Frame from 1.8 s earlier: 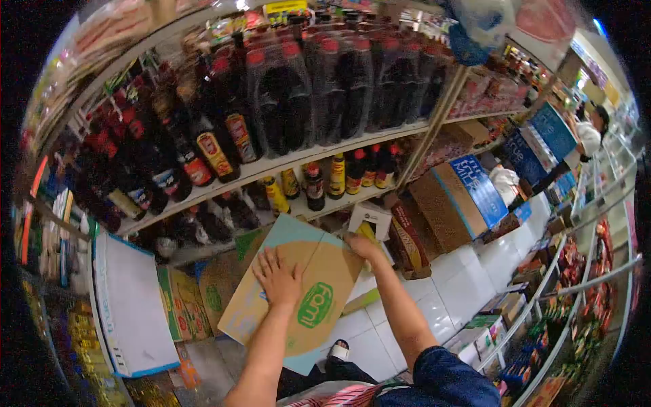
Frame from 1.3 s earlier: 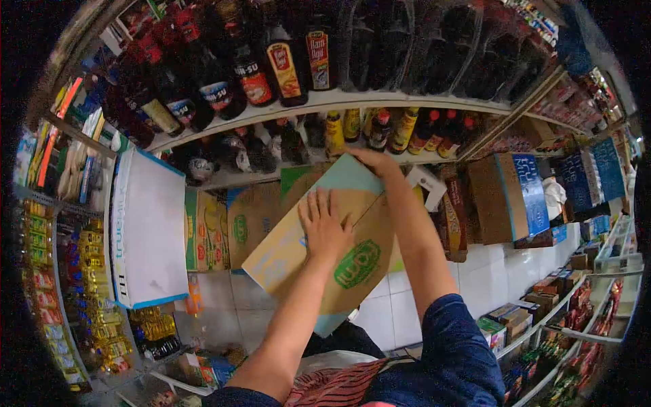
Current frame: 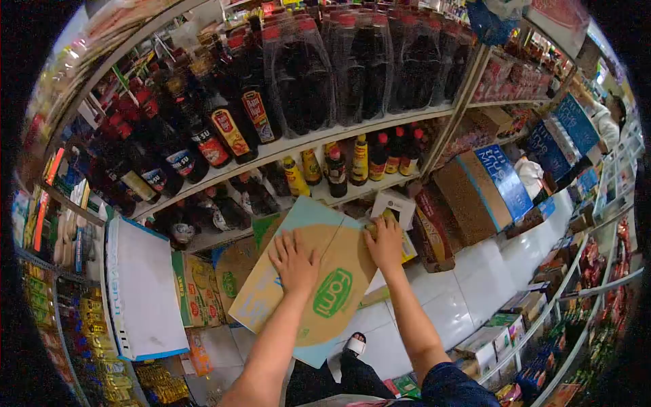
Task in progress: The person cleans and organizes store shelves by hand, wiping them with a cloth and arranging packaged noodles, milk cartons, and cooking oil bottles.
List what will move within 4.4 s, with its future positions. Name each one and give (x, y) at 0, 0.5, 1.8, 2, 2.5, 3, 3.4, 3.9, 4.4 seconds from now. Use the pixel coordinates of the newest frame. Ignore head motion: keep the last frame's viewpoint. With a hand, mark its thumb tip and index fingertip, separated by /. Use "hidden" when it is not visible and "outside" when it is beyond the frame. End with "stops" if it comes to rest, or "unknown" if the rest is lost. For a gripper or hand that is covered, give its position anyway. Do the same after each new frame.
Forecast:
olive-green cleaning cloth: (372, 226) hidden (337, 339) (345, 341) (334, 314) (287, 299) hidden hidden hidden
right hand: (368, 233)/(377, 219) (293, 194)/(300, 186) (346, 325)/(342, 319) (348, 329)/(351, 320) (333, 313)/(343, 302) (288, 294)/(299, 283) (290, 288)/(302, 273) stops

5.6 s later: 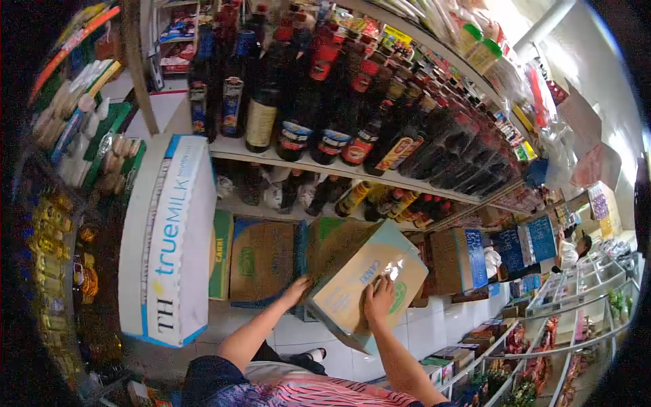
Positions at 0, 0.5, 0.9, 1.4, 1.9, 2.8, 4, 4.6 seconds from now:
olive-green cleaning cloth: hidden (353, 345) (290, 248) (405, 364) outside hidden hidden hidden
left hand: (311, 281)/(314, 281) (349, 322)/(361, 323) (280, 239)/(288, 232) (402, 354)/(402, 357) outside/(435, 406) unknown
right hand: (371, 287)/(383, 276) (371, 287)/(383, 278) (375, 289)/(386, 281) (387, 368)/(411, 360) outside unknown

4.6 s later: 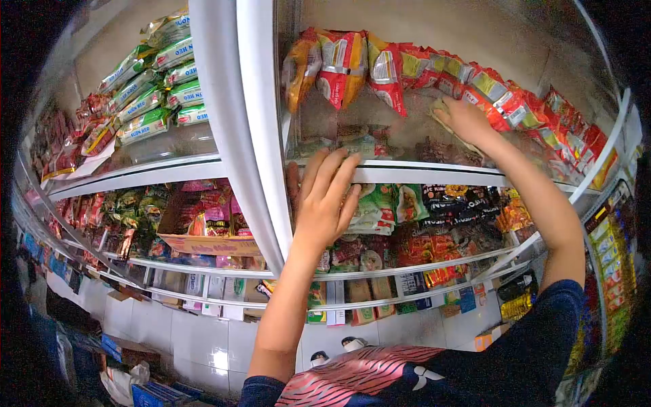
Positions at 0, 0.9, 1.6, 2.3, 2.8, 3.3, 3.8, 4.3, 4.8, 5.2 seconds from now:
olive-green cleaning cloth: (444, 112) (421, 116) (502, 150) (538, 152) (560, 168) (560, 195) (559, 199) (529, 179) (468, 166) (376, 154)
left hand: (355, 186)/(353, 157) (351, 182)/(353, 157) (357, 191)/(360, 159) (506, 173)/(504, 161) (501, 171)/(501, 158) (502, 172)/(505, 160) (504, 173)/(504, 160) (526, 219)/(538, 198) (509, 191)/(517, 179) (369, 154)/(373, 141)
right hand: (437, 113)/(444, 105) (410, 108)/(414, 97) (498, 148)/(501, 134) (537, 154)/(538, 151) (563, 170)/(565, 165) (564, 190)/(568, 190) (561, 192)/(564, 193) (527, 193)/(525, 186) (540, 159)/(534, 155) (519, 154)/(516, 152)

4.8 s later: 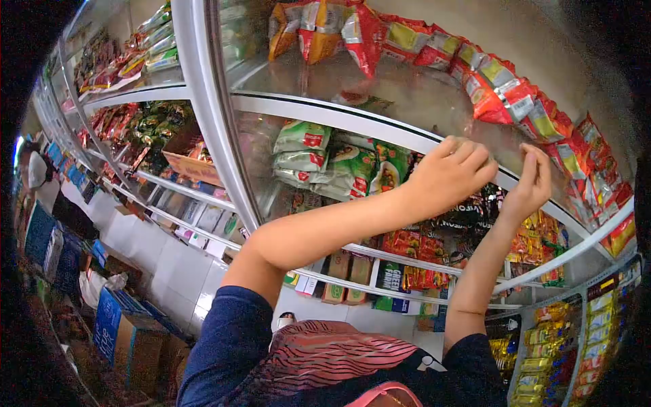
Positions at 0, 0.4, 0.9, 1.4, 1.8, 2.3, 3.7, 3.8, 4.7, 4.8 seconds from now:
olive-green cleaning cloth: (409, 122) (300, 90) (284, 116) (282, 201) (281, 202) (383, 230) (369, 376) (376, 389) hidden hidden
left hand: (475, 177)/(488, 163) (292, 90)/(298, 78) (275, 114)/(296, 99) (296, 206)/(294, 199) (291, 205)/(291, 196) (379, 219)/(378, 212) (382, 294)/(391, 289) (399, 317)/(407, 315) (454, 364)/(448, 366) (467, 362)/(460, 362)
right hand: (530, 152)/(525, 147) (506, 144)/(504, 141) (509, 154)/(505, 149) (412, 242)/(414, 241) (415, 245)/(415, 240) (373, 244)/(381, 227) (374, 377)/(375, 374) (383, 392)/(383, 389) outside outside

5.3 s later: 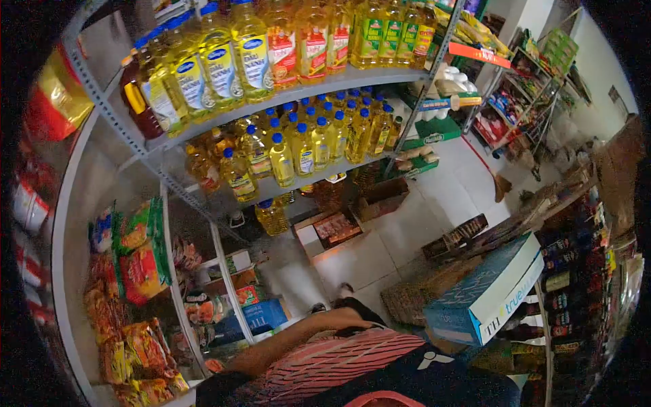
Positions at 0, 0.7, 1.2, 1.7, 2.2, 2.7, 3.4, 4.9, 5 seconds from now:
olive-green cleaning cloth: hidden hidden (413, 199) (354, 181) (367, 195) (387, 193) (394, 142) (423, 90) (415, 93)
green-capped cooking oil bottle with yellow label: (394, 132) (394, 132) (394, 132) (394, 132) (392, 131) (390, 137) (411, 146) (434, 113) (434, 109)
left hand: (364, 328)/(360, 328) (410, 249)/(397, 256) (406, 189)/(404, 173) (354, 181)/(353, 176) (372, 195)/(364, 190) (383, 187)/(374, 186) (388, 142)/(380, 139) (423, 95)/(418, 87) (414, 92)/(409, 92)
right hand: (394, 317)/(396, 315) (415, 284)/(416, 287) (419, 192)/(418, 193) (400, 137)/(401, 130) (399, 131)/(400, 121) (393, 140)/(398, 128) (412, 126)/(412, 125) (437, 96)/(431, 90) (439, 90)/(436, 88)

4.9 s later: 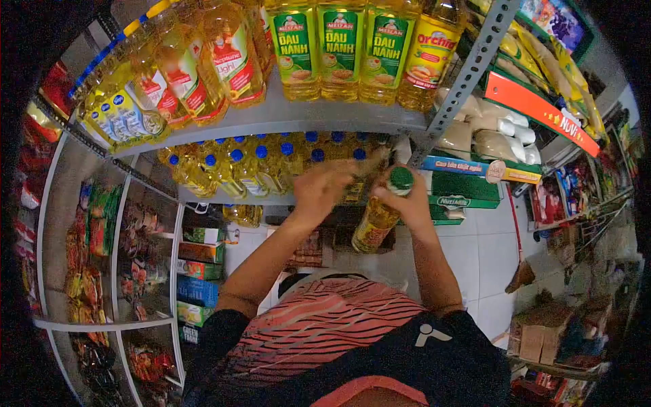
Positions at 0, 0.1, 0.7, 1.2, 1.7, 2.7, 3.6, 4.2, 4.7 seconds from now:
olive-green cleaning cloth: (358, 171) (345, 171) (353, 187) (308, 194) (285, 232) (354, 191) (314, 211) (331, 181) (339, 209)
green-capped cooking oil bottle with yellow label: (380, 214) (388, 204) (392, 197) (321, 211) (324, 194) (371, 182) (372, 192) (385, 210) (367, 226)
left hand: (350, 181)/(350, 162) (336, 169)/(335, 163) (404, 183)/(417, 167) (299, 175)/(321, 169) (275, 192)/(297, 188) (348, 135)/(346, 162) (314, 170)/(326, 177) (322, 146)/(330, 167) (357, 182)/(363, 191)
right hand: (369, 197)/(374, 175) (389, 184)/(395, 172) (390, 195)/(417, 177) (306, 243)/(315, 217) (369, 158)/(378, 142) (365, 174)/(378, 164) (415, 185)/(444, 159) (441, 215)/(441, 184) (366, 247)/(374, 217)

